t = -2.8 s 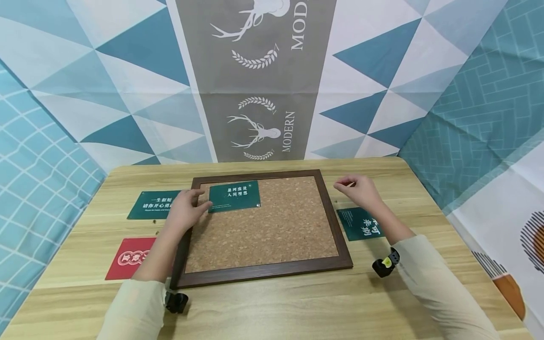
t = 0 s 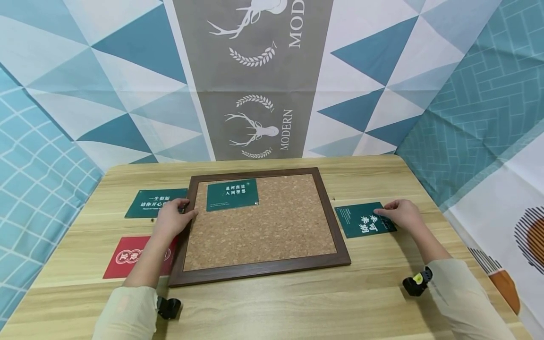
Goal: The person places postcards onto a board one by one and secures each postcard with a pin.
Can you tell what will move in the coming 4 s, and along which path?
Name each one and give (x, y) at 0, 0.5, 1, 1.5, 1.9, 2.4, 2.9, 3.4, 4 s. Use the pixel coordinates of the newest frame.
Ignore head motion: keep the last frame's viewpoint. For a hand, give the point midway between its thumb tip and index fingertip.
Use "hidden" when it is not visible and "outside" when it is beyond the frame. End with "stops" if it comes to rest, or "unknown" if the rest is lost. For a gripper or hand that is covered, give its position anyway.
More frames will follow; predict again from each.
green postcard with large white calligraphy (未来可期): (366, 220) (365, 220) (365, 219) (366, 219) (364, 219) (362, 218) (365, 211) (365, 204) (360, 201)
right hand: (378, 211) (378, 216) (380, 218) (382, 216) (380, 215) (374, 204) (378, 193) (382, 187) (377, 184)

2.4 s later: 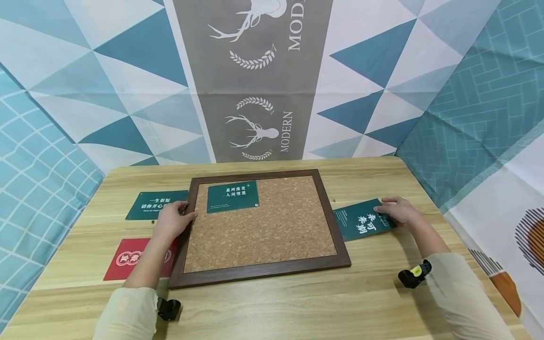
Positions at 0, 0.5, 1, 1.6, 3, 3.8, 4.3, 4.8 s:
green postcard with large white calligraphy (未来可期): (362, 219) (365, 212) (366, 205) (360, 202) (344, 191) (333, 189) (325, 188) (317, 187)
right hand: (374, 206) (378, 194) (382, 189) (377, 186) (361, 177) (350, 175) (342, 173) (334, 172)

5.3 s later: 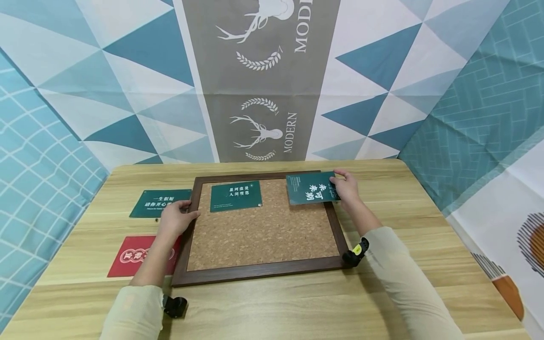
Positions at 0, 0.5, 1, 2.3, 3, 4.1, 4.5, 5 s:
green postcard with large white calligraphy (未来可期): (313, 188) (308, 189) (303, 189) hidden (291, 193) stops

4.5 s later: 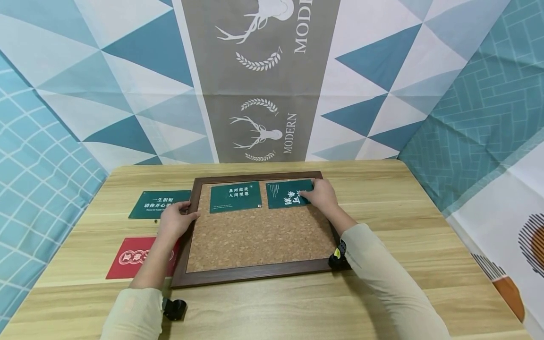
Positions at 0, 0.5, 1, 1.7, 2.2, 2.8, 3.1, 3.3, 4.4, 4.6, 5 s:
right hand: (302, 187) (303, 193) (313, 182) (331, 189) (334, 194) (336, 202) (334, 203) (334, 203) (333, 201) stops

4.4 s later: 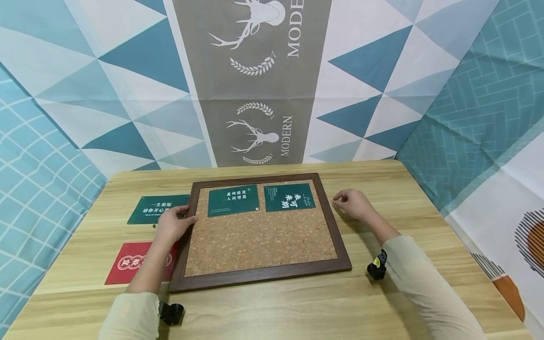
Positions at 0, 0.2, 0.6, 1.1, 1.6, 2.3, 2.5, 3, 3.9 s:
small metal push pin: (333, 202) (333, 201) (330, 200) (326, 199) (322, 200) (318, 199) (318, 199) stops
left hand: (184, 213) (184, 212) (188, 204) (199, 201) (207, 199) (223, 196) (228, 196) (239, 196) (254, 196)
right hand: (330, 202) (330, 201) (327, 200) (324, 198) (320, 199) (316, 200) (315, 200) (313, 201) (311, 202)

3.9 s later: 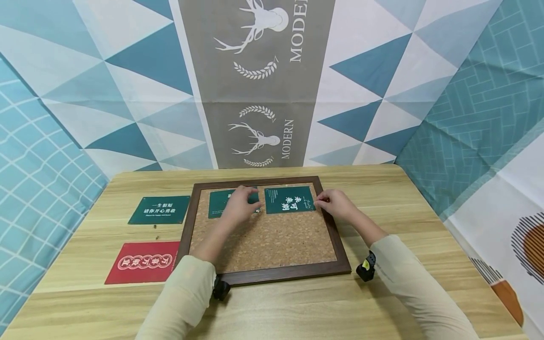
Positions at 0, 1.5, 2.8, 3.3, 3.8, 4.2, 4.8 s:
left hand: (255, 198) (272, 205) (273, 210) stops

